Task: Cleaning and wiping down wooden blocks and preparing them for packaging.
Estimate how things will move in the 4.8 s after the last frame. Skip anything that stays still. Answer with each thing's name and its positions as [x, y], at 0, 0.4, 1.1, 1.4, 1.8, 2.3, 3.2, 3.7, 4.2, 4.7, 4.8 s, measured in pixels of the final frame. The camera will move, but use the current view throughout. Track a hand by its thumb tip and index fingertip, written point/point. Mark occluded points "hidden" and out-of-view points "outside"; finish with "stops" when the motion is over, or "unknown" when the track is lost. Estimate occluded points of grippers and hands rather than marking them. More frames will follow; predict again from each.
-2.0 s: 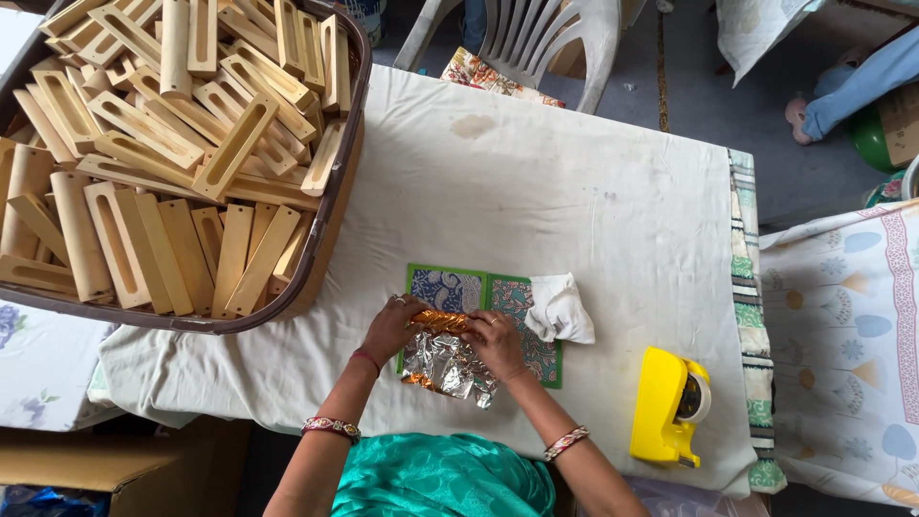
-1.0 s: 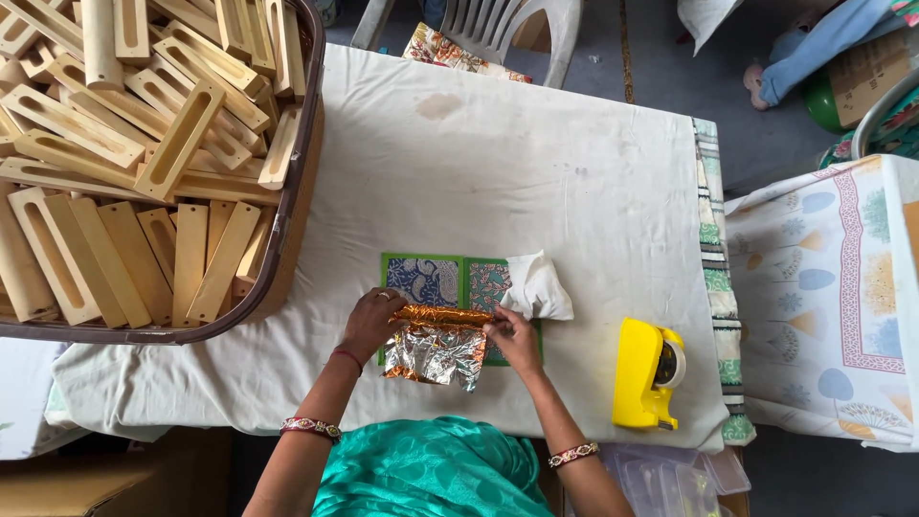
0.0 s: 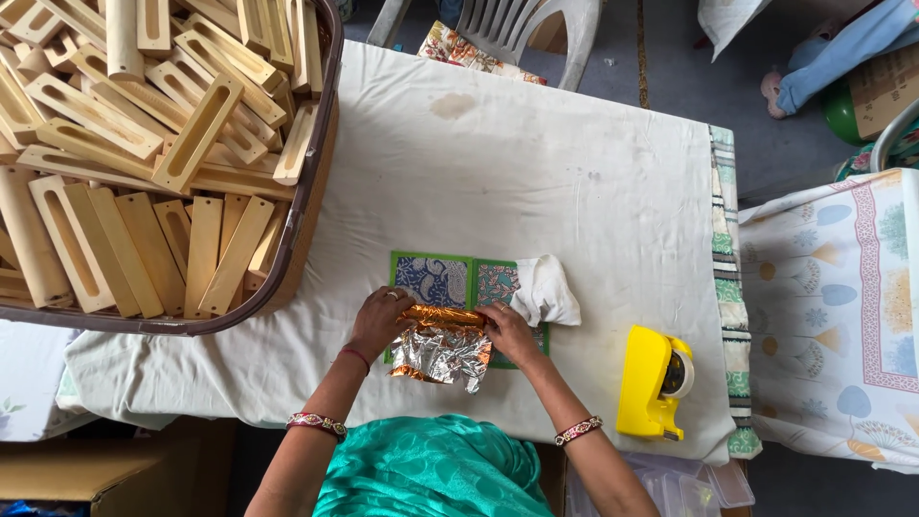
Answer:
left hand: [412, 322]/[412, 304] [416, 324]/[416, 311] [407, 353]/[396, 340] [393, 335]/[385, 319] [416, 331]/[419, 311] [410, 336]/[412, 310] [406, 325]/[410, 304] [383, 303]/[389, 272] [400, 305]/[399, 284] [419, 326]/[414, 295] [415, 328]/[420, 306]
right hand: [484, 324]/[476, 303] [491, 317]/[489, 307] [478, 321]/[474, 306] [482, 323]/[476, 309] [477, 329]/[475, 314] [465, 337]/[472, 317] [465, 323]/[469, 308] [463, 325]/[466, 306] [462, 327]/[468, 318] [456, 339]/[458, 317] [458, 340]/[461, 319]

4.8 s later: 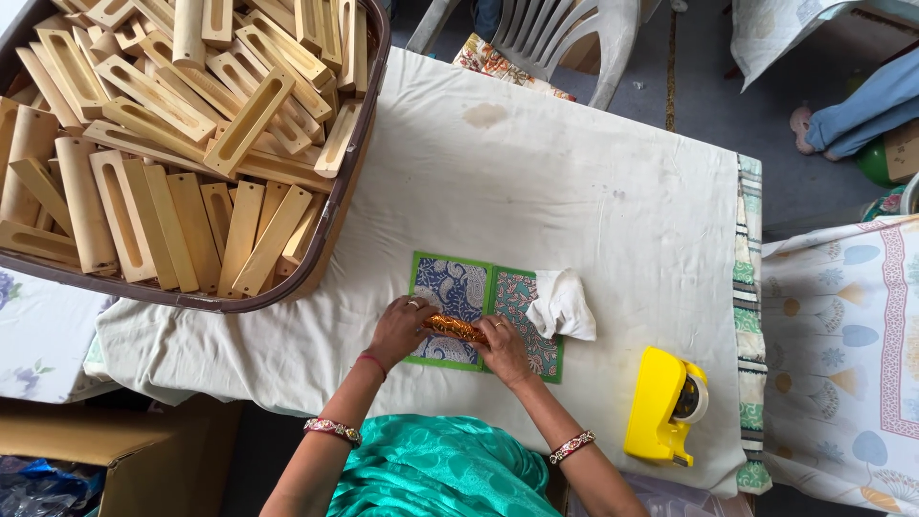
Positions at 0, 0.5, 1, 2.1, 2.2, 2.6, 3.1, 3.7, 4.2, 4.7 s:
orange foil-wrapped package: [452, 327] [464, 332] [453, 332] [458, 329] [462, 332] [461, 331] [460, 325] [452, 223] [445, 209] [449, 204]
left hand: [429, 331]/[436, 309] [426, 332]/[434, 313] [408, 324]/[411, 310] [412, 328]/[412, 332] [422, 321]/[416, 335] [421, 316]/[419, 325] [424, 327]/[424, 308] [409, 219]/[420, 221] [407, 215]/[396, 201] [412, 220]/[405, 196]
right hand: [470, 346]/[475, 325] [503, 341]/[506, 327] [485, 346]/[495, 326] [500, 332]/[501, 330] [502, 335]/[503, 332] [502, 333]/[501, 335] [491, 340]/[496, 315] [483, 240]/[491, 225] [486, 226]/[491, 216] [493, 231]/[503, 212]

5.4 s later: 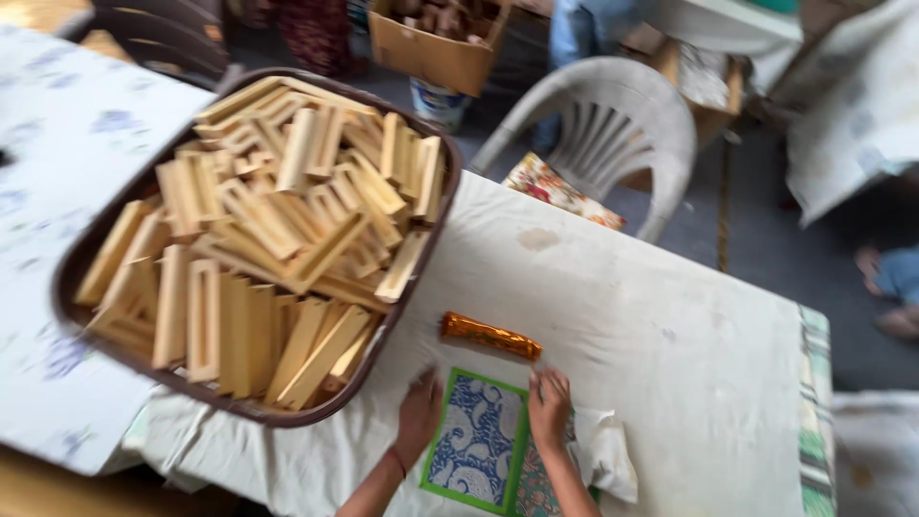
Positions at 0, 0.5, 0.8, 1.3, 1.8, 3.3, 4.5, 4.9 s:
white wiping cloth: [605, 452] [605, 452] [605, 452] [605, 452] [605, 452] [542, 428] [498, 394] [494, 416]
slotted wooden block: [326, 251] [326, 251] [358, 246] [233, 340] [180, 372] [490, 404] [481, 432] [475, 408]
slotted wooden block: [324, 359] [324, 359] [324, 359] [324, 359] [291, 387] [501, 424] [498, 444] [490, 418]
left hand: [440, 384]/[435, 371] [405, 339]/[396, 316] [339, 275]/[337, 236] [224, 360]/[255, 359] [183, 390]/[201, 364] [470, 399]/[490, 412] [478, 398]/[493, 401] [473, 406]/[477, 383]
right hand: [532, 376]/[537, 371] [531, 424]/[533, 423] [566, 448]/[568, 441] [500, 397]/[498, 389] [316, 366]/[297, 343] [527, 437]/[546, 411] [496, 405]/[500, 381] [488, 408]/[496, 388]

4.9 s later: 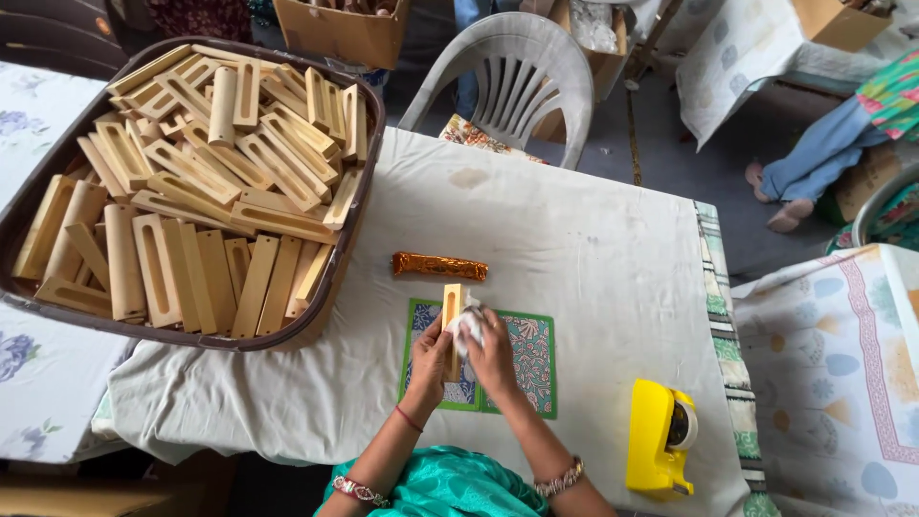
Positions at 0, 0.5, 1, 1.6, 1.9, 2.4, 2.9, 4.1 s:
white wiping cloth: [468, 326] [457, 347] [480, 308] [449, 330] [451, 316] [476, 290] [486, 356] [454, 304]
slotted wooden block: [467, 337] [473, 328] [471, 354] [474, 354] [475, 354] [478, 354] [480, 331] [549, 340]
left hand: [451, 329]/[454, 311] [439, 327]/[443, 302] [455, 330]/[461, 312] [430, 323]/[457, 317] [433, 319]/[454, 314] [468, 328]/[473, 342] [439, 348]/[445, 344] [447, 369]/[456, 371]
right hand: [464, 328]/[471, 312] [450, 373]/[448, 346] [472, 316]/[483, 301] [450, 351]/[446, 320] [449, 332]/[454, 301] [472, 292]/[477, 278] [475, 364]/[493, 341] [449, 312]/[452, 290]

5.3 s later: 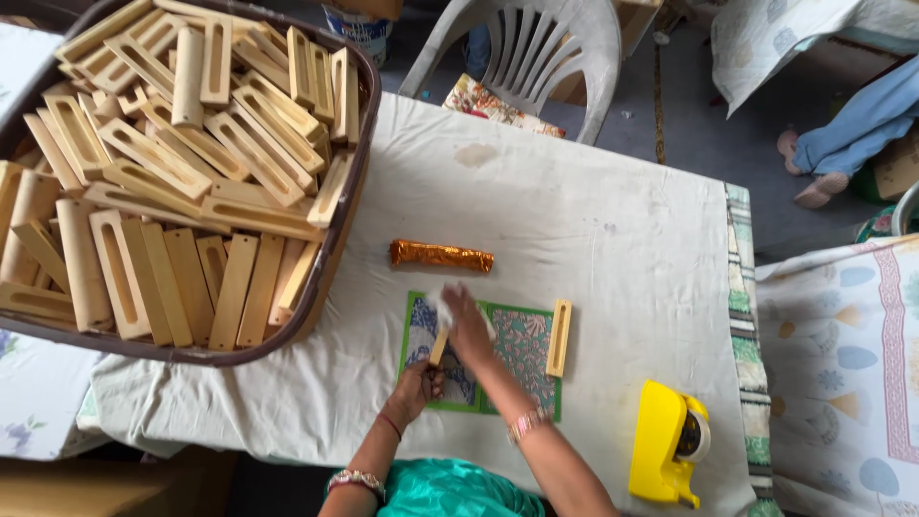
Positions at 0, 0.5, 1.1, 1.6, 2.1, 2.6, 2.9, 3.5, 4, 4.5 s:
white wiping cloth: [448, 309] [458, 297] [441, 357] [449, 351] [449, 366] [487, 312] [455, 354] [454, 350] [444, 362] [490, 321]
slotted wooden block: [441, 337] [447, 329] [464, 329] [463, 326] [455, 329] [456, 332] [464, 334] [462, 339] stops
left hand: [428, 360]/[440, 372] [429, 350]/[447, 362] [439, 372]/[443, 361] [439, 365]/[436, 358] [419, 354]/[435, 351] [440, 362]/[438, 348] [440, 367]/[432, 354] [441, 375]/[434, 355] [433, 367]/[430, 348] [442, 357]/[438, 345]
right hand: [449, 321]/[443, 293] [454, 308]/[453, 283] [448, 370]/[433, 349] [451, 367]/[436, 346] [451, 389]/[430, 360] [490, 298]/[491, 285] [456, 368]/[447, 356] [463, 357]/[458, 340] [449, 368]/[444, 351] [484, 324]/[487, 306]

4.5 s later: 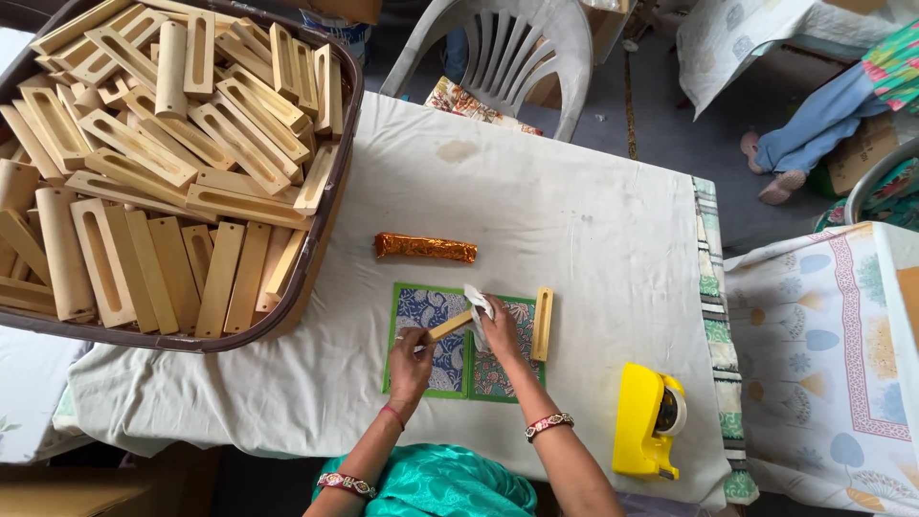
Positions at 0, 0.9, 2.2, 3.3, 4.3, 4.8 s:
white wiping cloth: [478, 310] [472, 307] [494, 278] [440, 340] [506, 283] [542, 332]
slotted wooden block: [447, 327] [456, 318] [466, 319] [445, 304] [441, 324] [415, 318]
left hand: [433, 343]/[428, 332] [454, 332]/[460, 317] [452, 329]/[458, 318] [433, 304]/[449, 309] [436, 314]/[442, 338] [415, 314]/[404, 323]
right hand: [473, 313]/[475, 296] [479, 309]/[472, 304] [499, 275]/[497, 271] [446, 362]/[439, 330] [515, 281]/[519, 272] [536, 329]/[560, 313]

